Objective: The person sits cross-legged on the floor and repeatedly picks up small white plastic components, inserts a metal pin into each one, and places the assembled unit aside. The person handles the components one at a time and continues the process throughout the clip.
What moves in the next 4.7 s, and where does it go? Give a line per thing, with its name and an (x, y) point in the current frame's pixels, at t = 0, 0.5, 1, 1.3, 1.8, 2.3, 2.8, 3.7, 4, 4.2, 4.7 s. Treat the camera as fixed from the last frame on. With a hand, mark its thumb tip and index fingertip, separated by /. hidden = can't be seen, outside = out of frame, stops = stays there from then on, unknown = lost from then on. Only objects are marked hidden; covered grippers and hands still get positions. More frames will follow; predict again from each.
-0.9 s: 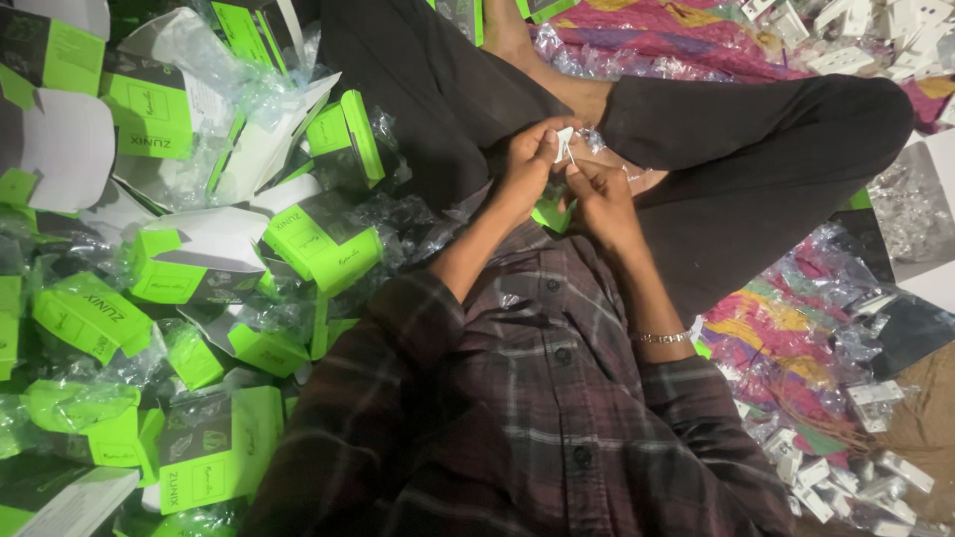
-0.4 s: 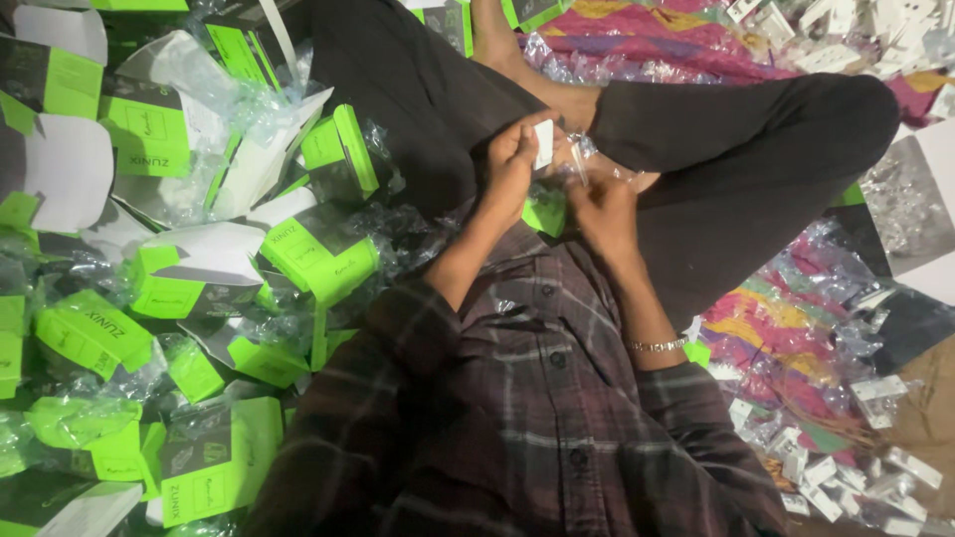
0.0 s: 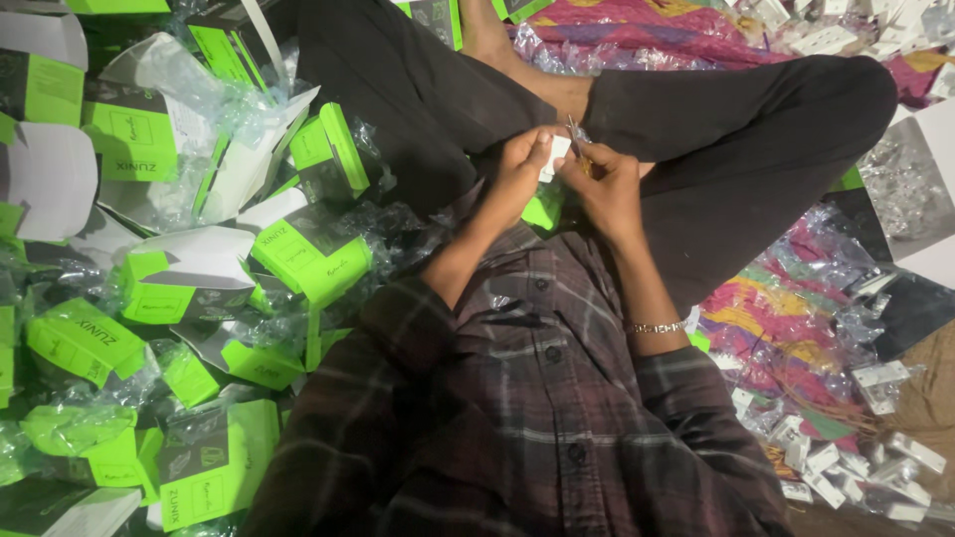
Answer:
small white plastic component: (555, 155) (554, 156) (550, 157) (550, 151) (542, 138) (538, 137) (552, 149) (551, 154) (561, 139) (558, 138) (547, 145)
small screwdriver with yellow handle: (579, 146) (581, 151) (584, 144) (587, 142) (555, 158) (553, 163) (586, 146) (576, 144) (581, 139) (579, 143) (586, 131)
left hand: (547, 133)/(571, 136) (547, 134)/(568, 137) (541, 131)/(566, 138) (536, 127)/(562, 130) (532, 121)/(553, 114) (529, 120)/(551, 114) (539, 125)/(565, 123) (544, 132)/(566, 135) (560, 137)/(570, 130) (563, 144)/(569, 130) (539, 127)/(556, 123)
right hand: (558, 163)/(564, 146) (564, 155)/(566, 146) (554, 161)/(558, 153) (567, 154)/(573, 134) (561, 167)/(555, 148) (554, 181)/(549, 174) (564, 153)/(571, 137) (561, 155)/(564, 152) (566, 149)/(574, 138) (566, 150)/(571, 145) (578, 142)/(576, 146)

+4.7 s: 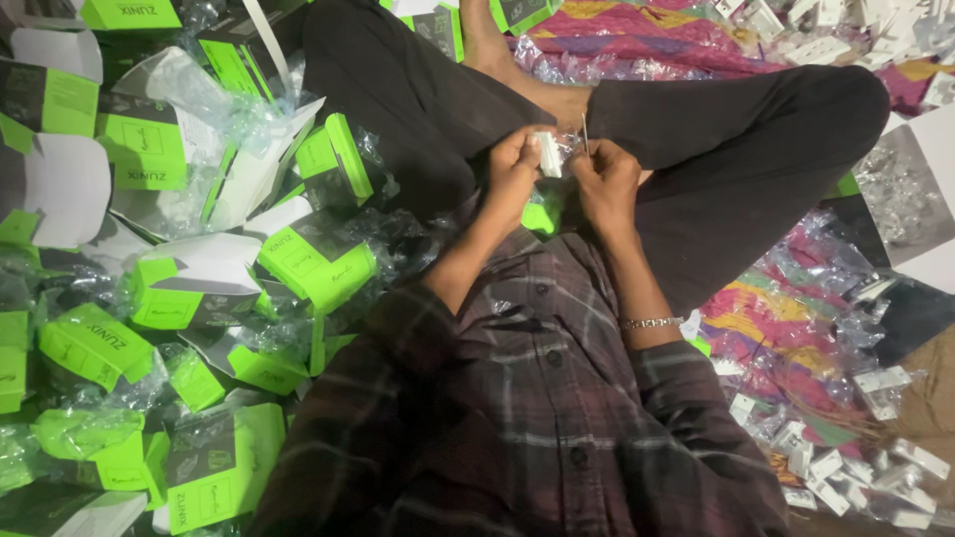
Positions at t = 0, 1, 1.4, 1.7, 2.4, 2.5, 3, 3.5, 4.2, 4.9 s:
small white plastic component: (548, 154) (550, 145) (558, 145) (554, 147) (564, 151) (566, 150) (580, 163) (589, 159) (571, 137) (584, 137)
small screwdriver with yellow handle: (586, 140) (598, 147) (591, 164) (614, 149) (621, 139) (622, 138) (626, 132) (639, 135) (630, 134) (623, 132)
left hand: (540, 137)/(557, 132) (547, 137)/(554, 124) (559, 149)/(559, 128) (550, 145)/(555, 128) (558, 164)/(553, 141) (557, 166)/(553, 143) (574, 174)/(581, 152) (576, 167)/(583, 150) (546, 125)/(563, 146) (555, 135)/(553, 143)
right hand: (578, 151)/(576, 154) (576, 153)/(588, 134) (563, 167)/(574, 168) (592, 146)/(591, 167) (773, 197)/(784, 194) (658, 174)/(674, 160) (613, 137)/(605, 164) (627, 130)/(608, 149) (596, 149)/(601, 132) (608, 143)/(603, 163)

